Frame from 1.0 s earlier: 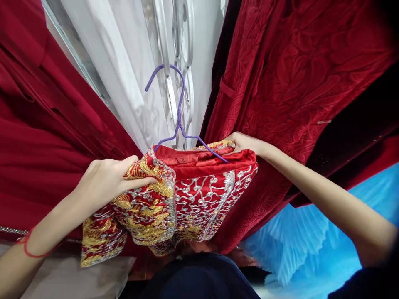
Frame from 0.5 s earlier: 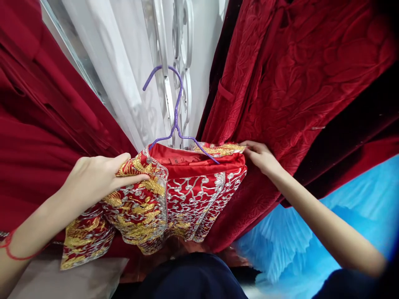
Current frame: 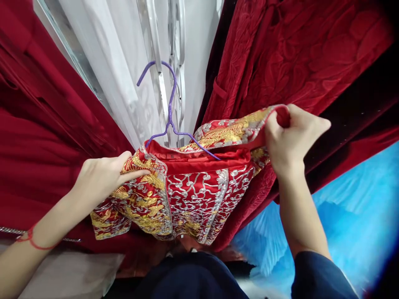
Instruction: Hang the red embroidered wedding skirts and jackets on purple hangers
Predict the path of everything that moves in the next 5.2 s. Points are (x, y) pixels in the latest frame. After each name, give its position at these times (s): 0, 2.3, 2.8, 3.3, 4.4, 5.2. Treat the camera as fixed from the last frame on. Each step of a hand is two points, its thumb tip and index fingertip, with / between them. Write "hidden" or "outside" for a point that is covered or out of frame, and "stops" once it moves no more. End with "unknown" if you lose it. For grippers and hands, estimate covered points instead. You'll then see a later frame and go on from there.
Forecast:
red and gold embroidered jacket: (148, 191) (135, 209) (158, 223) (157, 211) (162, 208) (178, 188)
right hand: (271, 110)/(262, 120) (278, 197)/(287, 209) (380, 125)/(393, 168) outside (159, 218)/(158, 217) (246, 192)/(248, 184)

